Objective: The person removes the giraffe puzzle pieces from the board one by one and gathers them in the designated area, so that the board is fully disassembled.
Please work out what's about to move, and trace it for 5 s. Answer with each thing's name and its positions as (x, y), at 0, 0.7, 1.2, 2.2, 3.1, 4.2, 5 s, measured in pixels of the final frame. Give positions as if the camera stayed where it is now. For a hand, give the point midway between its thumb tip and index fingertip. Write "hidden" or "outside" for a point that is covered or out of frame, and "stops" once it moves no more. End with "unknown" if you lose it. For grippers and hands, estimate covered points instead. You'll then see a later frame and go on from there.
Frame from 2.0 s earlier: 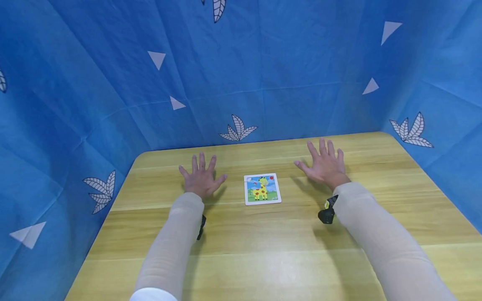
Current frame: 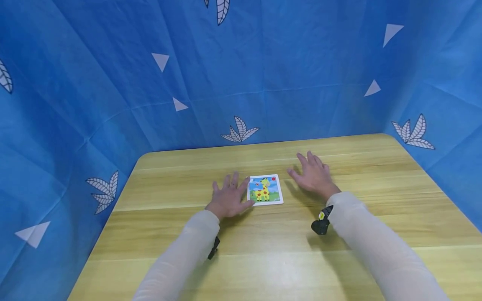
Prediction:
left hand: (253, 188) (266, 204) unknown
right hand: (294, 161) (286, 165) (279, 170) (270, 173) (258, 179) stops

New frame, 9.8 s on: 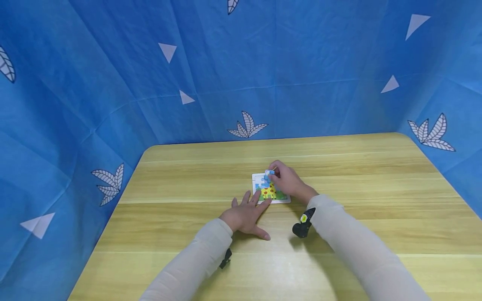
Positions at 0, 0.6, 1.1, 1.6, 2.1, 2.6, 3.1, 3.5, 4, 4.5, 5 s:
blue sky corner puzzle piece: (270, 176) (288, 174) (297, 176) (301, 176) (300, 177) (301, 177) (301, 177) (301, 178) hidden hidden hidden
right hand: (270, 172) (288, 171) (298, 173) (302, 172) (302, 173) (303, 175) (302, 174) (302, 172) (296, 171) (289, 171) (279, 172)

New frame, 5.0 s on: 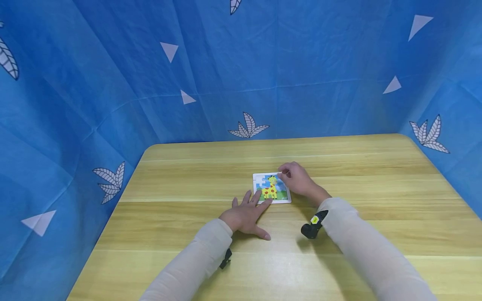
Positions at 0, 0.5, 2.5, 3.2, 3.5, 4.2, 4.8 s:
right hand: (279, 172) (272, 175) (267, 178) (267, 177) (268, 175) (270, 177) (271, 179)

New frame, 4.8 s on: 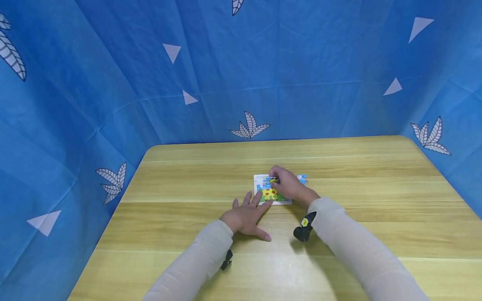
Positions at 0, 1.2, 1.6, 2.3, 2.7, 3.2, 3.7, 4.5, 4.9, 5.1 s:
giraffe head puzzle piece: (272, 180) (271, 179) (271, 179) (271, 179) (271, 179) (271, 180) (271, 179) (271, 178) (276, 176) (284, 175)
right hand: (271, 180) (271, 179) (271, 179) (272, 179) (272, 177) (272, 178) (273, 177) (272, 175) (278, 173) (285, 173)

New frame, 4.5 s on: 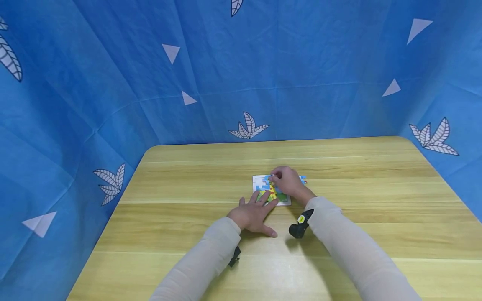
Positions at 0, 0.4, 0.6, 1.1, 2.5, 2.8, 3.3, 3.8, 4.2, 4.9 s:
giraffe head puzzle piece: (270, 179) (275, 177) (284, 176) (297, 174) (315, 178) stops
right hand: (272, 176) (278, 174) (285, 173) (298, 171) (317, 175) (318, 175) (318, 175) (315, 171) (300, 171) (279, 178)

